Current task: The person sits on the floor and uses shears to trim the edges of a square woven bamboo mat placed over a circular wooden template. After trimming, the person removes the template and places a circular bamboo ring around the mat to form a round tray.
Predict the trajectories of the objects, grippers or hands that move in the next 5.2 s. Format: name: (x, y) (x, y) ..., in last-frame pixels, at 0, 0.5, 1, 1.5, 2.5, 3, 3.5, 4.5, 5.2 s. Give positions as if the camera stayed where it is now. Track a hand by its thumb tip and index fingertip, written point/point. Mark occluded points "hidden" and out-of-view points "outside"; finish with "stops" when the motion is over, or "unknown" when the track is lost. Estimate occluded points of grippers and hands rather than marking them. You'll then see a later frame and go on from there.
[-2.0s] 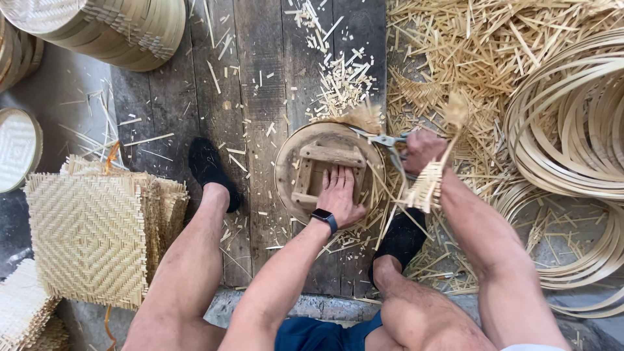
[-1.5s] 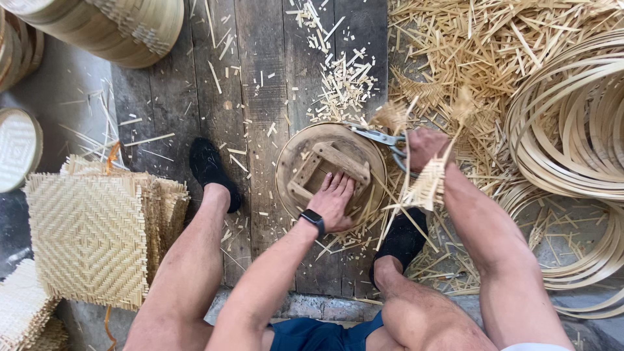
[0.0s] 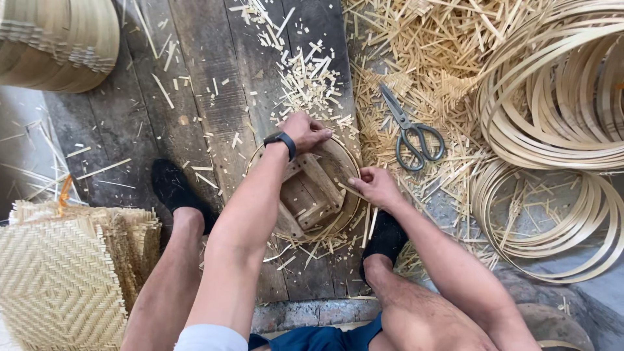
round wooden template: (306, 188) (302, 187) (301, 189) (306, 171) (298, 156) (394, 174) (387, 181) (311, 159) hidden
round woven bamboo tray: (306, 188) (302, 187) (299, 191) (303, 174) (280, 157) (267, 167) outside stops
square woven bamboo mat: (54, 288) (54, 288) (54, 288) (54, 288) (54, 288) (54, 288) (54, 288) outside (303, 165)
left hand: (329, 134)/(324, 132) (297, 125)/(288, 131) (255, 165)/(250, 166) (263, 199)/(265, 204) (276, 207)/(259, 197) (253, 214)/(261, 204) (262, 124)/(250, 100) (25, 311)/(29, 312) (297, 235)/(296, 216)
right hand: (357, 181)/(365, 174) (352, 209)/(368, 200) (360, 193)/(366, 186) (356, 181)/(363, 171) (291, 188)/(294, 165) (427, 196)/(411, 161) (417, 195)/(399, 168) (357, 189)/(350, 190) (354, 166)/(359, 157)

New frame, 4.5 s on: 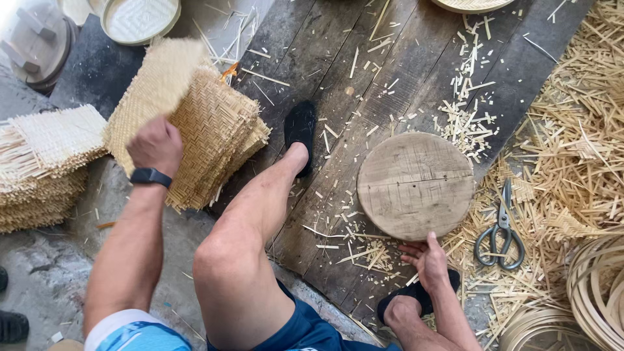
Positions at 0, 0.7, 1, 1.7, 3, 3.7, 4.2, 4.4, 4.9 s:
square woven bamboo mat: (156, 102) (414, 186) (408, 185) (455, 209) (403, 174) (415, 182) stops
thin bamboo ring: hidden hidden hidden hidden outside outside (485, 260) (471, 213) (459, 219)
left hand: (169, 119)/(167, 122) (371, 231)/(380, 217) (358, 165)/(352, 162) (418, 238)/(417, 239) (355, 167)/(336, 146) (362, 148)/(336, 122) (457, 140)/(460, 167) (426, 131)/(433, 148) (403, 143)/(389, 164)
right hand: (437, 235)/(422, 232) (454, 217)/(458, 214) (451, 213)/(464, 214) (405, 214)/(421, 194) outside outside outside (604, 314)/outside (602, 238)/(578, 266)

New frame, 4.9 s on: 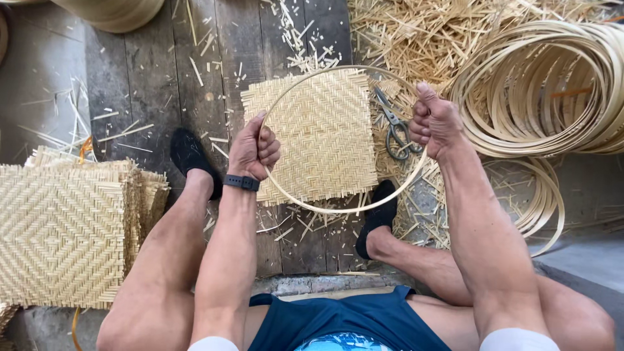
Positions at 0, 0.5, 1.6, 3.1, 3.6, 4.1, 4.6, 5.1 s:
thin bamboo ring: (343, 139) (333, 133) (301, 131) (302, 139) (302, 136) (301, 137) (302, 140) (302, 135)
left hand: (258, 114)/(260, 137) (249, 133)/(256, 154) (242, 142)/(236, 132) (250, 158)/(240, 150) (251, 152)/(243, 145) (251, 157)/(247, 152) (251, 159)/(247, 154) (261, 122)/(249, 106)
right hand: (421, 82)/(426, 112) (425, 97)/(418, 125) (362, 123)/(361, 125) (352, 132)/(354, 115) (352, 131)/(354, 123) (351, 130)/(354, 125) (350, 131)/(355, 128) (290, 193)/(289, 156)

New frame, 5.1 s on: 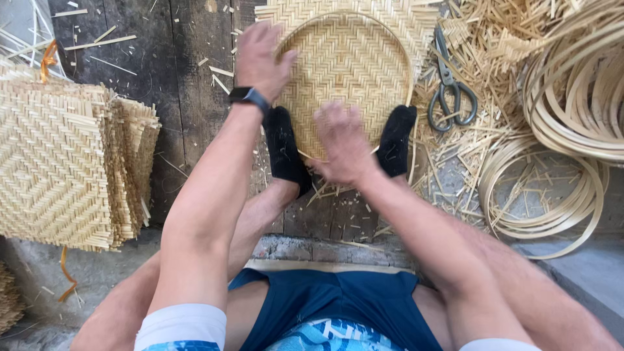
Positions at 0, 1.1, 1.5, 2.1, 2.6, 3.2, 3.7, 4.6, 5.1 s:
round wooden template: hidden hidden hidden hidden hidden hidden hidden (347, 104) (334, 127)
square woven bamboo mat: (341, 83) (349, 92) (338, 97) (338, 101) (338, 106) (343, 104) (342, 92) (351, 110) (337, 127)
thin bamboo ring: (341, 86) (350, 94) (338, 97) (338, 101) (337, 107) (345, 105) (342, 92) (349, 111) (334, 127)
left hand: (292, 59)/(279, 32) (349, 0)/(334, 23) (341, 13)/(326, 37) (346, 14)/(325, 41) (339, 16)/(328, 34) (276, 53)/(284, 87) (263, 77)/(260, 79) (237, 76)/(260, 90) (333, 129)/(289, 117)
right hand: (314, 161)/(322, 115) (365, 12)/(363, 13) (390, 34)/(390, 51) (402, 43)/(391, 71) (366, 4)/(370, 16) (299, 24)/(329, 43) (503, 117)/(507, 113) (437, 76)/(423, 89) (352, 123)/(364, 82)

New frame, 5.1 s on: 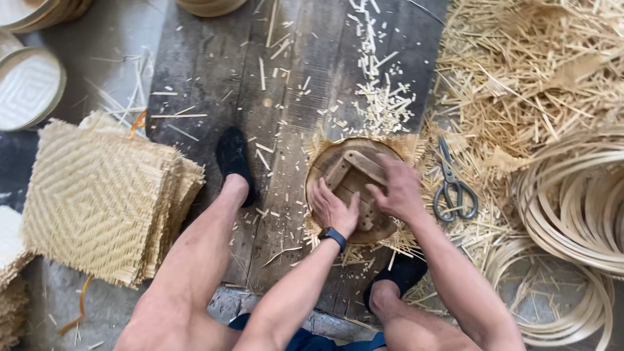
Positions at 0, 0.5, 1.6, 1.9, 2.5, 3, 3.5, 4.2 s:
metal shears: (449, 178) (449, 178) (415, 189) (418, 187) (408, 179) (407, 179) (402, 175) (412, 181)
square woven bamboo mat: (359, 191) (360, 205) (355, 193) (355, 192) (355, 194) (350, 195) (346, 193) (346, 191)
left hand: (355, 193)/(319, 178) (345, 202)/(333, 170) (377, 213)/(379, 172) (372, 218)/(385, 178) (362, 223)/(386, 190) (348, 227)/(385, 203) (379, 218)/(359, 179) (370, 228)/(359, 185)
right hand: (372, 189)/(385, 158) (373, 203)/(378, 173) (417, 203)/(433, 202) (421, 195)/(439, 193) (415, 190)/(430, 189) (418, 186)/(432, 190) (417, 189)/(430, 189) (421, 193)/(434, 200)

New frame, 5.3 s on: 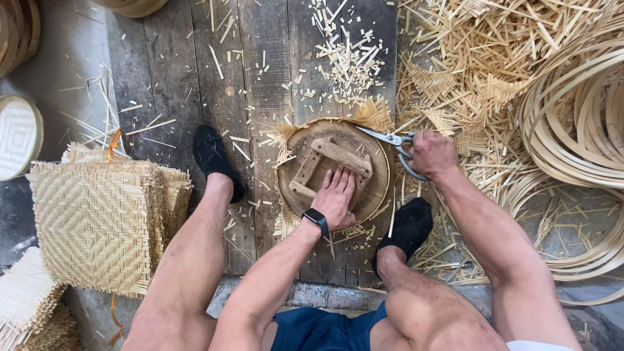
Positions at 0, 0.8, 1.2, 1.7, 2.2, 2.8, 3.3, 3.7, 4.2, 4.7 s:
metal shears: (396, 140) (387, 135) (384, 131) (392, 128) (383, 137) (392, 139) (389, 139) (378, 133) (381, 136) (390, 139)
left hand: (353, 217)/(350, 170) (373, 181)/(334, 147) (362, 188)/(337, 147) (356, 197)/(342, 151) (352, 203)/(344, 156) (337, 212)/(351, 170) (360, 184)/(330, 154) (360, 192)/(333, 156) (351, 207)/(341, 164) (336, 218)/(346, 174)
right hand: (412, 143)/(423, 145) (404, 145)/(420, 137) (398, 143)/(416, 132) (404, 142)/(421, 133) (394, 147)/(412, 141) (401, 141)/(422, 138) (405, 140)/(416, 141) (393, 131)/(405, 135) (398, 138)/(411, 131) (401, 144)/(422, 142)

